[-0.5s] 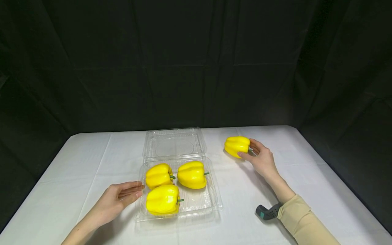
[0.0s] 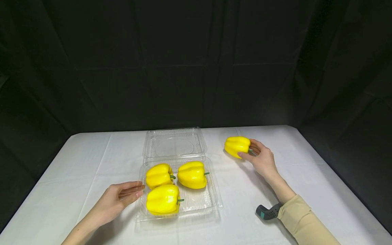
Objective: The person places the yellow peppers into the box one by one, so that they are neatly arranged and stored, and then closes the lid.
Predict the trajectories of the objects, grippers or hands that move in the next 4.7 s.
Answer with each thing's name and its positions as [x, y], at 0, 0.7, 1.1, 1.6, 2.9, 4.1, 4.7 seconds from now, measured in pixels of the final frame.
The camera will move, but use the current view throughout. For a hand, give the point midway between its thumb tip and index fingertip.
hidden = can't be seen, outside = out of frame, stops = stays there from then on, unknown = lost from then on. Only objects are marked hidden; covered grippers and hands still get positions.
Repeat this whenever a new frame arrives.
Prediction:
yellow bell pepper: [237, 147] [237, 148] [235, 149] [231, 152] [225, 153] [212, 162] hidden
right hand: [250, 145] [250, 145] [247, 147] [243, 149] [238, 151] [227, 158] unknown

